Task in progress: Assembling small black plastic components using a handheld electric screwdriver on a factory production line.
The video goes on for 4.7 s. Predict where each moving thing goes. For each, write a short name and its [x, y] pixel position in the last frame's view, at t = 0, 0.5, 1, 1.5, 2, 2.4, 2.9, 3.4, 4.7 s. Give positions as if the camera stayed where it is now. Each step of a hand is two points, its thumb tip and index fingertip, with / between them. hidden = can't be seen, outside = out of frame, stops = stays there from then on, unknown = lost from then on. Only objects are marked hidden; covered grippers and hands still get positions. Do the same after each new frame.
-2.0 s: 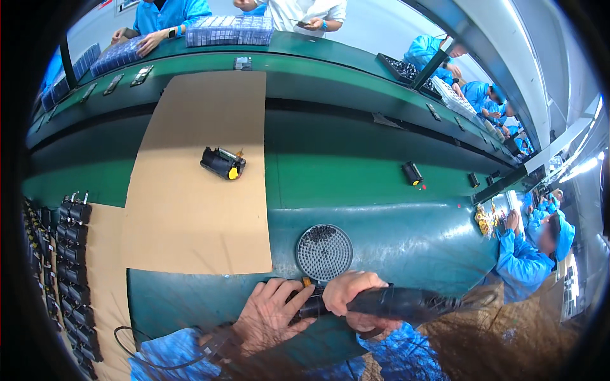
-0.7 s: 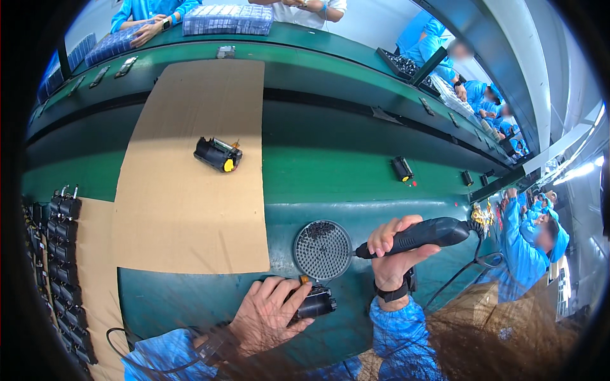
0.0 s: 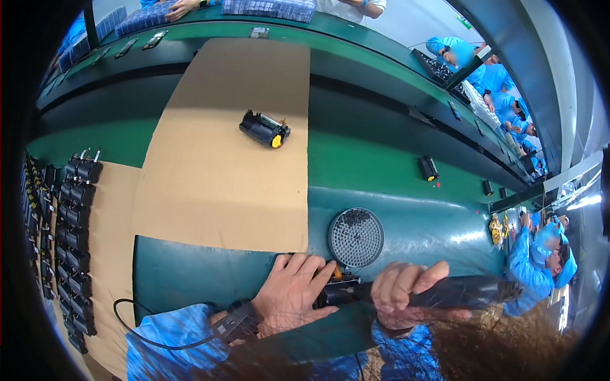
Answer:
black electric screwdriver: [438, 291] [426, 298] [417, 307] [445, 277] [444, 260] [448, 263] hidden hidden [452, 268]
black plastic component with yellow gear: [335, 292] [335, 293] [331, 293] [335, 292] [297, 305] [242, 300] [116, 376] [91, 334] [95, 346]
black plastic component with yellow gear: [264, 130] [264, 130] [264, 130] [264, 130] [264, 130] [264, 130] [264, 130] [264, 130] [259, 149]
left hand: [331, 310]/[332, 266] [333, 310]/[333, 266] [333, 308]/[333, 266] [328, 310]/[327, 264] [285, 314]/[294, 285] [237, 325]/[245, 296] outside/[101, 358] [106, 346]/[82, 330] [254, 175]/[257, 136]
right hand: [471, 315]/[424, 285] [439, 328]/[394, 289] [420, 338]/[372, 297] [473, 298]/[429, 272] [462, 278]/[423, 254] [463, 280]/[426, 258] [460, 255]/[434, 246] [470, 264]/[443, 256] [477, 276]/[445, 259]

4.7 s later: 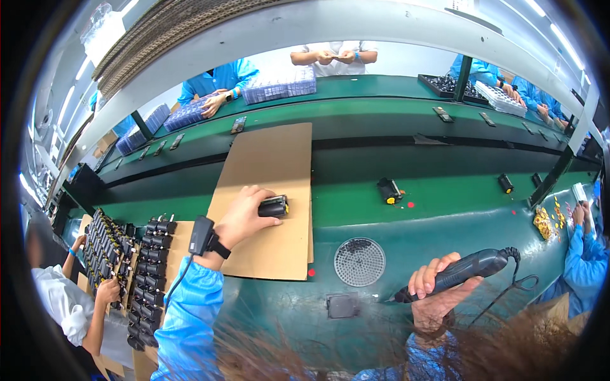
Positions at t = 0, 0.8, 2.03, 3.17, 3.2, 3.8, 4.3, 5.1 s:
black electric screwdriver: [452, 275] [463, 273] [442, 265] [424, 243] [423, 243] [423, 243] [423, 286] [413, 301]
black plastic component with yellow gear: [272, 207] hidden [261, 196] stops
black plastic component with yellow gear: [390, 190] [390, 190] [342, 307] hidden hidden [358, 305] stops
left hand: [275, 225]/[273, 198] [305, 204]/[318, 165] [339, 329]/[343, 298] unknown
right hand: [486, 279]/[442, 268] [489, 283]/[443, 268] [483, 277]/[427, 259] [461, 258]/[407, 240] [460, 258]/[407, 240] [458, 258]/[405, 241] [472, 305]/[405, 280] [446, 334]/[386, 296]

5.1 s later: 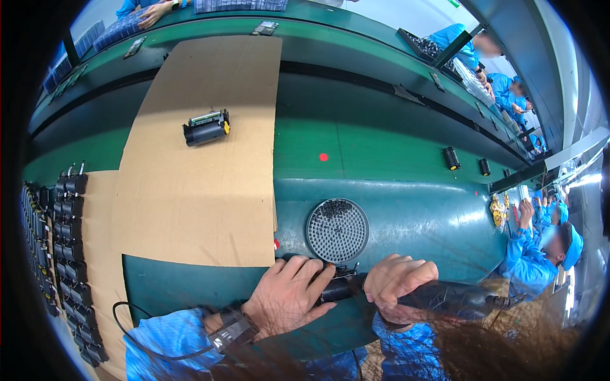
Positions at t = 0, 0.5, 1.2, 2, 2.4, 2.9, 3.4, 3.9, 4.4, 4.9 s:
black electric screwdriver: [432, 295] [432, 296] [425, 295] [434, 227] [444, 236] [428, 296] [420, 303] [413, 297] [453, 251] hidden
black plastic component with yellow gear: [337, 286] [338, 287] [338, 287] [339, 286] [338, 283] [337, 286] [337, 287] [331, 287] [342, 290] [305, 287]
right hand: [463, 328]/[403, 291] [463, 329]/[403, 292] [412, 325]/[389, 291] [475, 251]/[421, 213] [483, 265]/[434, 222] [455, 318]/[398, 287] [414, 317]/[384, 291] [432, 326]/[369, 289] [489, 265]/[455, 242] [474, 284]/[445, 248]

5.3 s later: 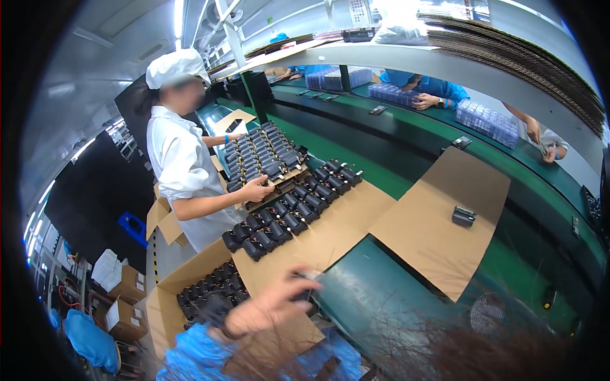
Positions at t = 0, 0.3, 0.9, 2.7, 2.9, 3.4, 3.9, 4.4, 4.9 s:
black plastic component with yellow gear: [301, 289] [226, 272] [243, 253] hidden hidden hidden hidden hidden hidden
black plastic component with yellow gear: [549, 297] [549, 297] [549, 297] [460, 344] [463, 344] [453, 344] stops
round gray perforated screw tray: [487, 313] [487, 313] [487, 313] [487, 313] [487, 313] [487, 313] [479, 306] [490, 301] [492, 306]
left hand: [306, 311]/[319, 288] [233, 283]/[223, 254] [252, 279]/[245, 249] [447, 355]/[467, 335] [450, 357]/[472, 336] [440, 359]/[463, 335] [472, 330]/[500, 295] [485, 319]/[505, 277] [484, 328]/[510, 291]

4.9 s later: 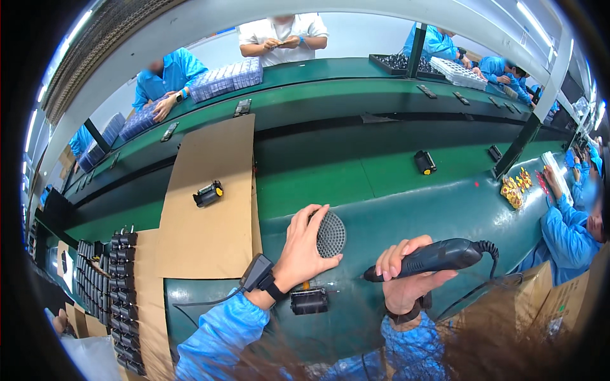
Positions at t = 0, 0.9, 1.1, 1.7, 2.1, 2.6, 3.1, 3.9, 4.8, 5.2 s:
black electric screwdriver: [426, 259] [381, 246] [371, 242] [371, 240] [374, 253] [373, 279] [369, 279] [386, 265] [373, 253] [354, 283]
round gray perforated screw tray: [322, 235] [316, 246] stops
left hand: [337, 258]/[327, 208] [316, 321]/[317, 292] [316, 323]/[318, 294] [316, 324]/[320, 291] [315, 324]/[317, 295] [317, 319]/[317, 289] [318, 319]/[318, 288] [318, 319]/[318, 289] [317, 316]/[310, 282] [317, 317]/[312, 283]
right hand: [463, 279]/[409, 251] [425, 271]/[357, 240] [410, 262]/[350, 239] [408, 263]/[350, 237] [416, 282]/[356, 245] [420, 305]/[346, 274] [405, 308]/[341, 276] [431, 292]/[365, 252] [411, 280]/[358, 247] [395, 309]/[325, 279]

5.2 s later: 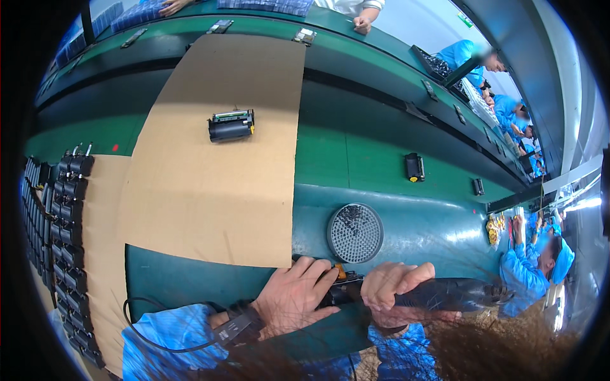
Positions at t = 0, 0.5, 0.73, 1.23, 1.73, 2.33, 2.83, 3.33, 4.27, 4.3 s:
black electric screwdriver: [434, 294] [425, 295] [421, 301] [447, 277] [449, 272] [455, 261] [450, 270] [450, 268] [456, 252] [454, 252]
black plastic component with yellow gear: [341, 291] [339, 292] [338, 292] [349, 297] [303, 308] [95, 175] [94, 172] stops
black plastic component with yellow gear: [414, 168] [414, 168] [414, 168] [414, 168] [414, 168] [414, 168] [414, 168] [405, 172] [359, 294] [358, 293]
left hand: [335, 310]/[335, 271] [336, 310]/[335, 272] [337, 311]/[334, 271] [336, 313]/[343, 277] [287, 330]/[312, 308] [111, 187]/[96, 165] [134, 159]/[118, 129] [361, 163]/[388, 160] [335, 309]/[343, 277] [335, 309]/[342, 277]
right hand: [462, 319]/[406, 288] [452, 321]/[395, 287] [433, 329]/[386, 294] [483, 292]/[447, 269] [479, 277]/[451, 263] [472, 265]/[445, 252] [475, 279]/[446, 263] [470, 284]/[439, 264] [485, 273]/[444, 240] [484, 273]/[440, 239]

